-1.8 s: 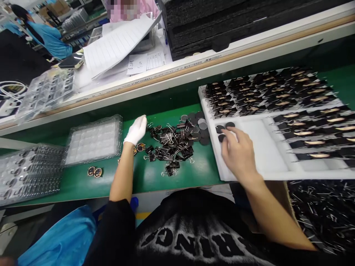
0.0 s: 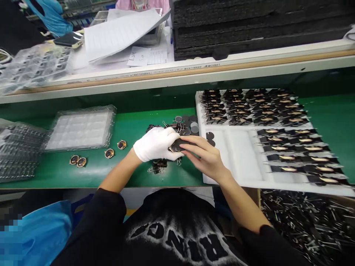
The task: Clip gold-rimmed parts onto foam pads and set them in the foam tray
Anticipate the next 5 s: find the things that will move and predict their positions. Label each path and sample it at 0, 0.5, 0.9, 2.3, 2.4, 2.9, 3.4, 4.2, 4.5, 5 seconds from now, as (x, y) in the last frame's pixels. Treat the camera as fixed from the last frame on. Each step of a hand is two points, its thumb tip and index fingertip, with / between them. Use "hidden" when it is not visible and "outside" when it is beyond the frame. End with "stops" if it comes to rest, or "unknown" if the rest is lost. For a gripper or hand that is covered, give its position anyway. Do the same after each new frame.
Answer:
black round foam pad: (177, 146) (185, 147) (185, 148) (196, 143) (193, 146) (204, 146) (201, 156) (210, 158) (217, 152) (215, 161)
gold-rimmed watch case: (173, 147) (185, 146) (186, 147) hidden hidden (204, 147) (203, 155) (212, 156) (219, 153) (217, 161)
black binder clip: hidden hidden hidden hidden hidden hidden (188, 139) (199, 150) (201, 155) (207, 161)
left hand: (182, 151)/(176, 139) (189, 152)/(183, 142) (185, 151)/(181, 143) (195, 148)/(198, 136) (197, 153)/(199, 142) (177, 121)/(172, 118) (185, 129)/(182, 135) (198, 158)/(181, 159) (197, 159)/(181, 162) (202, 158)/(188, 161)
right hand: (185, 152)/(179, 146) (185, 147)/(183, 145) (185, 151)/(186, 139) (197, 136)/(194, 133) (196, 141)/(193, 135) (206, 148)/(203, 144) (201, 159)/(200, 152) (208, 161)/(206, 154) (216, 155)/(210, 146) (212, 165)/(207, 153)

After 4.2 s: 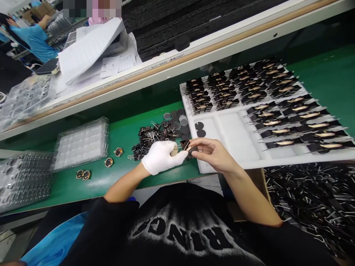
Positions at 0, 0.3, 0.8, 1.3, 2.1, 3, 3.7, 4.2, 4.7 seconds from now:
black round foam pad: (193, 150) (201, 143) (201, 152) (205, 143) (189, 146) (198, 141) (204, 141) (235, 109) hidden
gold-rimmed watch case: (192, 149) (200, 144) (201, 152) (204, 143) (188, 144) (197, 142) (204, 140) (235, 105) (259, 123)
black binder clip: (185, 144) (187, 149) (194, 153) (213, 138) (198, 140) (205, 136) (213, 138) (246, 107) (271, 123)
black binder clip: hidden hidden hidden hidden (183, 144) (190, 146) (196, 145) (227, 108) hidden
left hand: (185, 152)/(170, 156) (184, 153)/(170, 159) (188, 152)/(177, 157) (168, 124)/(160, 127) (183, 151)/(167, 154) (186, 151)/(177, 160) (193, 148)/(186, 158) (230, 113)/(225, 112) unknown
right hand: (192, 154)/(190, 147) (199, 146)/(194, 138) (198, 156)/(193, 146) (206, 144)/(204, 140) (190, 146)/(186, 141) (196, 141)/(198, 138) (202, 145)/(205, 139) (236, 142)/(234, 135) (221, 168)/(221, 169)

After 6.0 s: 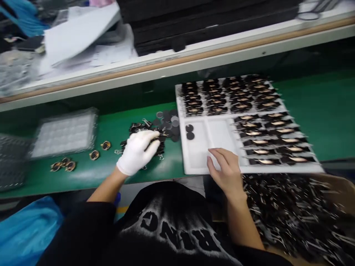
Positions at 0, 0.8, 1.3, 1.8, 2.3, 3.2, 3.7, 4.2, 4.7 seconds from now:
black round foam pad: (190, 136) (187, 139) (157, 142) (161, 151) (172, 148) (168, 147) (176, 143) (178, 142) (186, 143)
gold-rimmed watch case: (106, 146) (106, 145) (150, 143) (158, 151) (170, 148) (164, 146) (173, 143) (177, 141) (183, 143)
black binder clip: hidden hidden hidden hidden hidden (165, 141) (168, 142) (173, 144) (184, 149)
left hand: (155, 141)/(157, 134) (111, 148)/(108, 143) (156, 145)/(154, 135) (165, 158)/(168, 146) (149, 115)/(141, 118) (161, 152)/(145, 152) (165, 150)/(151, 155) (168, 152)/(159, 159) (164, 136)/(164, 131)
right hand: (213, 157)/(211, 150) (185, 142)/(185, 134) (160, 139)/(158, 136) (159, 151)/(165, 150) (173, 148)/(171, 147) (168, 147)/(166, 144) (176, 142)/(174, 141) (178, 141)/(177, 139) (187, 139)/(184, 140)

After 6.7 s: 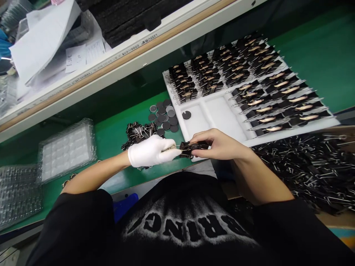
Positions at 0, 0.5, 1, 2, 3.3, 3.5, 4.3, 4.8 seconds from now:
black round foam pad: (195, 148) (197, 142) (217, 102) hidden hidden hidden hidden hidden
black round foam pad: (186, 115) (186, 115) (186, 115) (186, 115) (177, 121) (152, 138) (164, 140) (157, 147)
gold-rimmed watch case: (194, 147) (197, 141) (217, 101) (215, 99) stops
gold-rimmed watch case: (97, 165) (97, 165) (97, 165) (97, 165) (105, 155) (120, 148) (162, 140) (155, 147)
black binder clip: (202, 146) (205, 141) (227, 97) (223, 96) stops
black binder clip: (186, 149) (190, 141) (211, 108) (209, 102) stops
black binder clip: hidden hidden hidden hidden hidden hidden (131, 133) (123, 132)
left hand: (179, 151)/(166, 155) (187, 139)/(175, 147) (213, 105)/(208, 114) (178, 121)/(175, 117) (114, 155)/(106, 150) (131, 149)/(119, 141) (131, 135)/(129, 131) (125, 135)/(123, 133)
right hand: (192, 153)/(188, 152) (196, 150)/(194, 147) (219, 127)/(233, 106) (213, 135)/(213, 128) (176, 123)/(176, 117) (151, 142)/(153, 132) (160, 143)/(166, 137) (155, 150)/(156, 146)

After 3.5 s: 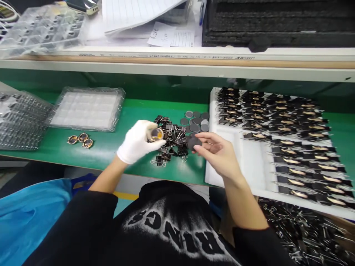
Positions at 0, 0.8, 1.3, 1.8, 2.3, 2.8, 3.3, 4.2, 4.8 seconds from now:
black round foam pad: (194, 143) (202, 149) (196, 153) (199, 160) (204, 165) (209, 145) (210, 148) (199, 152) (210, 153)
gold-rimmed watch case: (156, 134) (201, 149) (195, 152) (198, 158) (203, 162) (210, 145) (210, 148) (197, 148) (209, 152)
black binder clip: hidden (163, 124) (166, 121) (187, 152) (194, 157) (198, 147) (200, 149) (190, 154) (218, 155)
left hand: (160, 140)/(153, 126) (165, 127)/(161, 122) (167, 125)/(164, 122) (186, 155)/(172, 151) (193, 163)/(174, 158) (190, 152)/(181, 158) (186, 145)/(177, 149) (180, 139)/(176, 144) (187, 152)/(173, 152)
right hand: (194, 146)/(196, 137) (200, 151)/(202, 147) (194, 155)/(192, 151) (195, 162)/(194, 157) (200, 167)/(198, 163) (209, 145)/(206, 143) (208, 147)/(206, 145) (194, 151)/(190, 146) (205, 155)/(202, 150)

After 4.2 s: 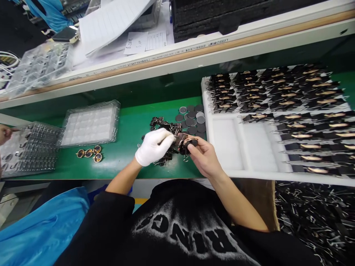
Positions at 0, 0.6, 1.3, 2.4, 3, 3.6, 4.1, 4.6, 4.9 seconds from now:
black round foam pad: (192, 145) (204, 144) (208, 149) hidden hidden hidden hidden hidden hidden
gold-rimmed watch case: (190, 142) (203, 144) (209, 148) (264, 120) (262, 121) (262, 121) (267, 126) stops
black binder clip: (185, 149) (213, 145) (217, 147) (275, 120) (273, 122) (272, 121) hidden hidden hidden
black binder clip: (181, 139) (185, 140) (200, 148) (256, 121) (255, 121) (254, 123) hidden hidden hidden
left hand: (172, 136)/(170, 142) (182, 147)/(169, 150) (196, 151)/(182, 152) (257, 125)/(247, 121) (259, 123)/(246, 122) (256, 127)/(248, 121) (264, 124)/(262, 122) (272, 123)/(263, 122) (271, 124)/(264, 121)
right hand: (187, 145)/(183, 141) (199, 147)/(197, 143) (207, 155)/(204, 150) (257, 151)/(253, 146) (257, 150)/(252, 147) (253, 141)/(262, 131) (252, 140)/(255, 135) stops

